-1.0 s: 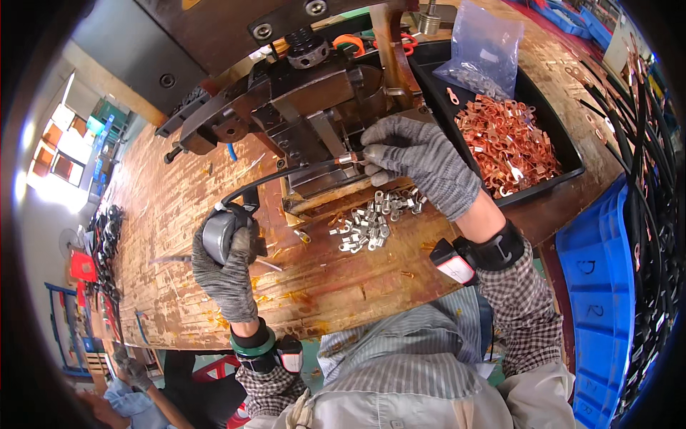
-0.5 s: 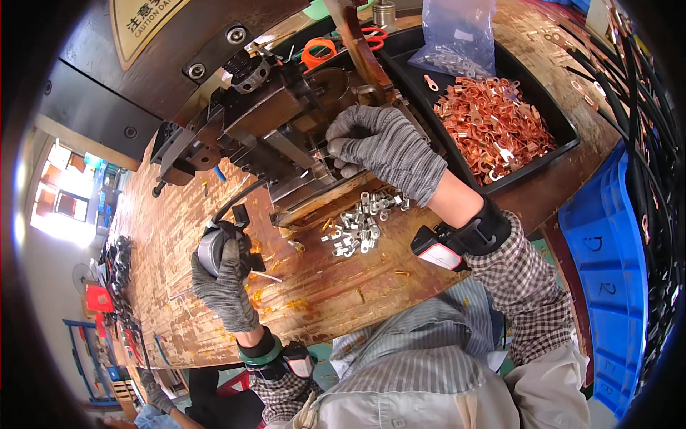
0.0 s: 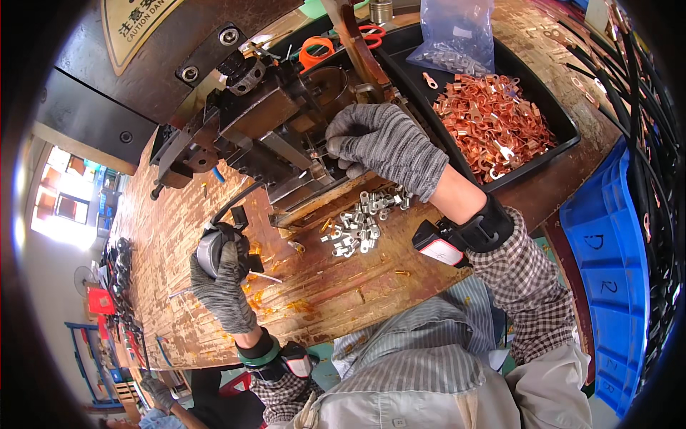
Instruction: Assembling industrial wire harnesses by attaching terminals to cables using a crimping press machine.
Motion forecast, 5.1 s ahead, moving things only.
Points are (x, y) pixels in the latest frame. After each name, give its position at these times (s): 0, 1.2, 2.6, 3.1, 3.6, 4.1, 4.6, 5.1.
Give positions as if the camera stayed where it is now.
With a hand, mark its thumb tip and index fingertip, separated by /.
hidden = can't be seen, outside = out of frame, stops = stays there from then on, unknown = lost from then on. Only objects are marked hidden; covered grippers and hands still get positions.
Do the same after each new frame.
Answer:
black cable with round metal component: (219, 248) (205, 363) (201, 308) stops
copper ring terminal: hidden hidden hidden hidden hidden (407, 215) (362, 242) (359, 241)
left hand: (230, 244)/(214, 237) (217, 362)/(184, 348) (329, 302)/(331, 283) (332, 269)/(335, 253) (355, 259)/(361, 236) (345, 249)/(344, 229) (342, 255)/(343, 230) (321, 263)/(318, 244)
right hand: (331, 146)/(331, 143) (349, 308)/(347, 283) (347, 291)/(346, 281) (456, 139)/(468, 127) (461, 133)/(460, 121) (420, 217)/(411, 205) (378, 243)/(365, 231) (366, 240)/(365, 231)

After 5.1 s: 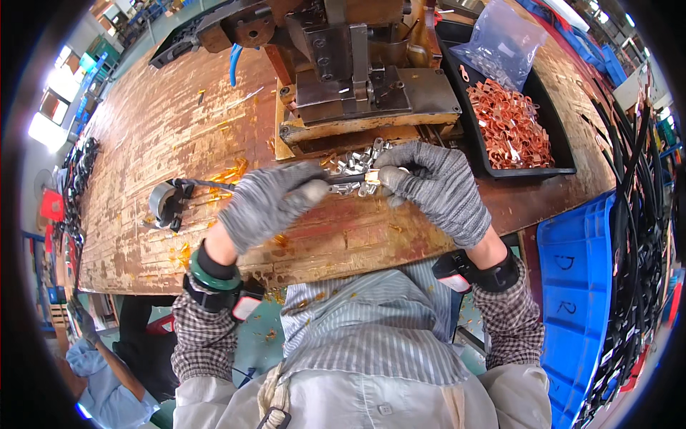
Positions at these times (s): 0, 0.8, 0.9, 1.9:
black cable with round metal component: (171, 201) (165, 165) (164, 164) (288, 98)
copper ring terminal: (374, 177) (368, 101) (366, 99) (360, 84)
left hand: (321, 190)/(321, 172) (281, 128)/(283, 121) (279, 127)/(282, 119) (268, 110)/(275, 105)
right hand: (384, 176)/(381, 169) (396, 93)/(383, 85) (394, 91)/(381, 82) (392, 69)/(386, 67)

